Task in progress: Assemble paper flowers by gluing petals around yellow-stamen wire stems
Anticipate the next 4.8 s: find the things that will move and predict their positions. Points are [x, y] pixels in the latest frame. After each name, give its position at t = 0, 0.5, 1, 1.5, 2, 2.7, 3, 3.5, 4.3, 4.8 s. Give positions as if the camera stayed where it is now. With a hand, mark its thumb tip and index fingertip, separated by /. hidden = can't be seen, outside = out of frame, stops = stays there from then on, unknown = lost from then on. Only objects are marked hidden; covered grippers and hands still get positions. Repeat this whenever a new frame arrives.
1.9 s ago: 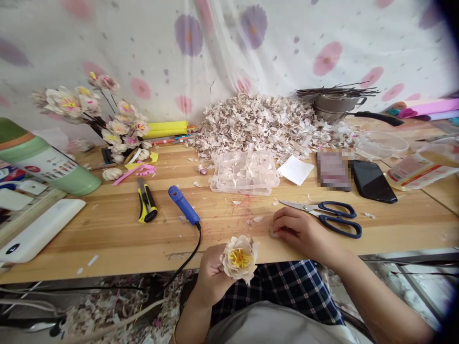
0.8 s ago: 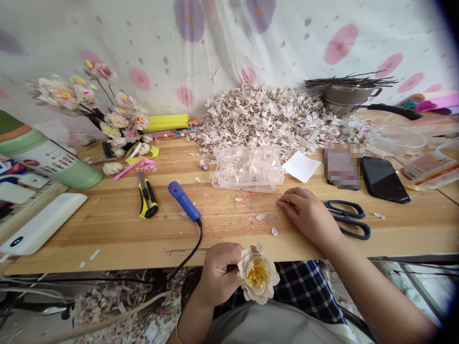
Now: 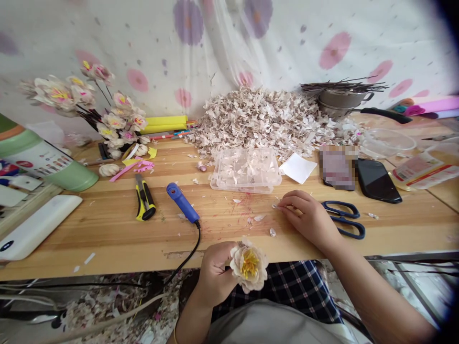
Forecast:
paper flower with yellow stamens on a wire stem: [249, 265] [239, 245] [227, 243] [233, 245] [245, 252] [251, 257] [247, 256] [264, 264] [220, 210] [225, 199]
blue hot glue gun: [182, 202] [182, 202] [182, 202] [182, 202] [182, 202] [177, 198] [210, 168] [299, 179] [308, 216] [294, 262]
left hand: [242, 258]/[246, 273] [255, 264]/[246, 263] [243, 266]/[237, 261] [250, 268]/[243, 264] [261, 272]/[253, 264] [255, 265]/[240, 273] [257, 269]/[239, 275] [257, 269]/[255, 274] [225, 244]/[235, 262] [226, 229]/[238, 247]
right hand: [282, 206]/[279, 208] [284, 203]/[282, 207] [285, 205]/[300, 222] [270, 208]/[275, 216] [232, 212]/[219, 195] [175, 214]/[184, 211] [207, 180]/[207, 183] [282, 197]/[275, 184] [290, 235]/[276, 217] [263, 267]/[273, 265]

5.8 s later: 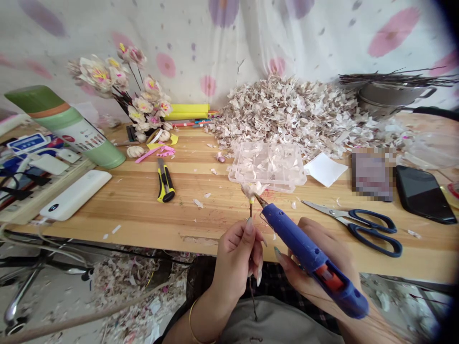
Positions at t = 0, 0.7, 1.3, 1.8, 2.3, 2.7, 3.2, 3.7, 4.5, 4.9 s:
paper flower with yellow stamens on a wire stem: [251, 191] [252, 192] [250, 190] [234, 190] [201, 192] [205, 189] [225, 184] [231, 174] [249, 174] [257, 175]
blue hot glue gun: [310, 256] [316, 253] [311, 255] [317, 189] [202, 176] [200, 185] stops
small pale petal: [254, 197] [254, 197] [254, 197] [254, 197] [254, 197] [254, 197] [255, 196] [266, 203] [272, 203] [287, 189]
left hand: [253, 223]/[259, 244] [254, 223]/[261, 243] [252, 223]/[258, 243] [241, 224]/[248, 241] [210, 225]/[223, 241] [213, 218]/[224, 234] [234, 214]/[238, 229] [245, 203]/[245, 210] [268, 205]/[260, 211] [261, 202]/[266, 212]
right hand: [278, 251]/[300, 264] [278, 249]/[302, 260] [278, 251]/[298, 262] [285, 194]/[279, 205] [200, 187]/[199, 186] [224, 180]/[220, 173] [260, 193]/[255, 199] [270, 197]/[265, 201] [267, 201]/[268, 211] [282, 188]/[283, 191]

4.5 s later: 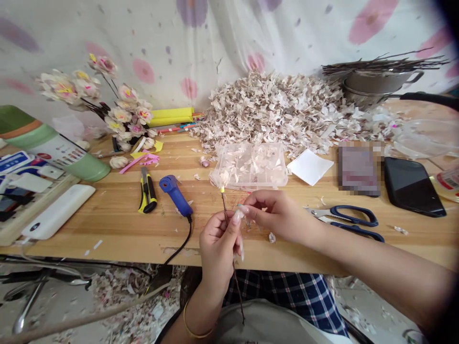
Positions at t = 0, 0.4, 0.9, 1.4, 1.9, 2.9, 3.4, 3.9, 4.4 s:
paper flower with yellow stamens on a wire stem: [222, 181] [229, 181] [246, 188] [249, 190] [249, 191] [243, 188] stops
small pale petal: [240, 212] [248, 200] [247, 201] [249, 194] [249, 194] [239, 193] [241, 194] hidden hidden
left hand: [239, 213]/[236, 219] [232, 210]/[242, 219] [244, 215]/[252, 229] [245, 216]/[251, 232] stops
right hand: [237, 209]/[243, 218] [251, 195]/[255, 197] [257, 202]/[255, 199] [258, 188]/[259, 187] [257, 188]/[259, 186] [261, 192]/[250, 191] [260, 196]/[250, 194] [260, 201]/[249, 200] [261, 200]/[250, 198]

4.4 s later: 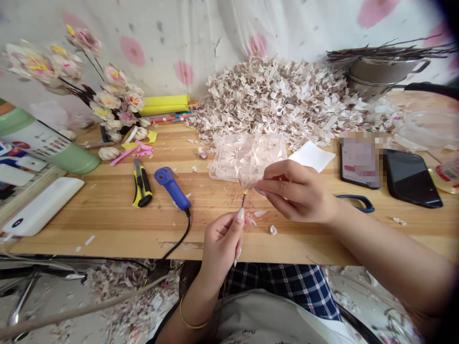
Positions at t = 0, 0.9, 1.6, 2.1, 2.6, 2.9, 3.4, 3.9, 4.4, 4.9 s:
paper flower with yellow stamens on a wire stem: [247, 183] [241, 187] [263, 223] [265, 225] [258, 224] [243, 214] [251, 232] [249, 262] [240, 254] [239, 259]
left hand: [244, 210]/[251, 226] [244, 223]/[251, 226] [265, 251]/[266, 254] [268, 248]/[264, 253] [263, 246]/[256, 251] [251, 242]/[254, 248] [256, 255]/[258, 252] [246, 271]/[241, 269] [239, 268]/[237, 269] [239, 273]/[227, 278]
right hand: [265, 192]/[255, 189] [284, 159]/[277, 157] [279, 195]/[268, 194] [288, 182]/[279, 181] [293, 151]/[290, 158] [295, 149]/[296, 159] [292, 157]/[293, 171] [196, 210]/[197, 189] [209, 197]/[211, 191] [170, 203]/[180, 201]

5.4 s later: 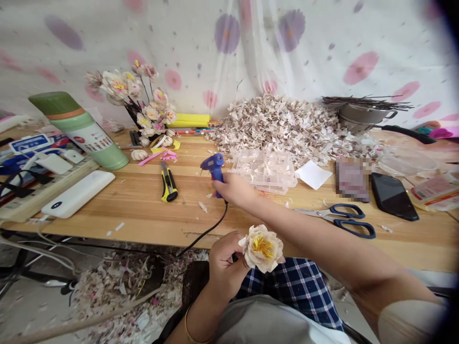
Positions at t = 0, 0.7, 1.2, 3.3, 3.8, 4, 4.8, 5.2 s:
paper flower with yellow stamens on a wire stem: [262, 248] [278, 242] [261, 199] [236, 190] [248, 191] [250, 191] stops
blue hot glue gun: [215, 169] [337, 172] [331, 205] hidden [301, 242] [300, 243] [299, 241] [296, 239]
left hand: [263, 258]/[249, 263] [277, 259]/[271, 273] [259, 226]/[256, 242] [246, 216]/[249, 231] [256, 214]/[256, 226] [257, 216]/[255, 227] [258, 214]/[251, 229] [258, 214]/[251, 228]
right hand: [213, 183]/[215, 190] [314, 189]/[305, 181] [303, 215]/[299, 210] unknown

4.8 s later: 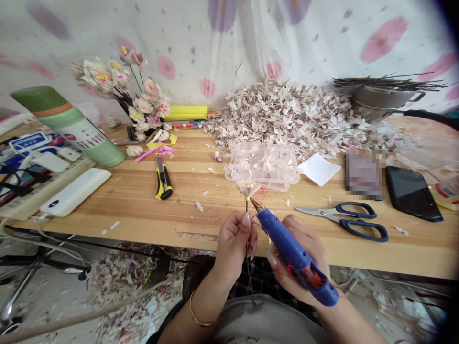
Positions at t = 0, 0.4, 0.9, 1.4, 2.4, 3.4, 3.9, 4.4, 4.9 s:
paper flower with yellow stamens on a wire stem: [247, 188] [247, 187] [247, 187] [247, 187] [246, 187] [150, 188] [186, 182] [214, 182] [247, 178]
blue hot glue gun: [294, 253] [291, 251] [290, 247] [292, 246] [302, 241] [197, 175] stops
left hand: [252, 216]/[246, 231] [252, 217]/[246, 230] [251, 217]/[246, 232] [253, 217]/[248, 230] [252, 216]/[250, 229] [168, 224]/[178, 231] [192, 214]/[198, 224] [218, 214]/[220, 226] [247, 204]/[242, 218]
right hand: [266, 252]/[279, 260] [264, 249]/[280, 258] [265, 246]/[282, 256] [265, 244]/[285, 255] [271, 241]/[282, 249] [179, 180]/[198, 182] [265, 201]/[271, 208] [267, 213]/[274, 216] [276, 206]/[275, 213]

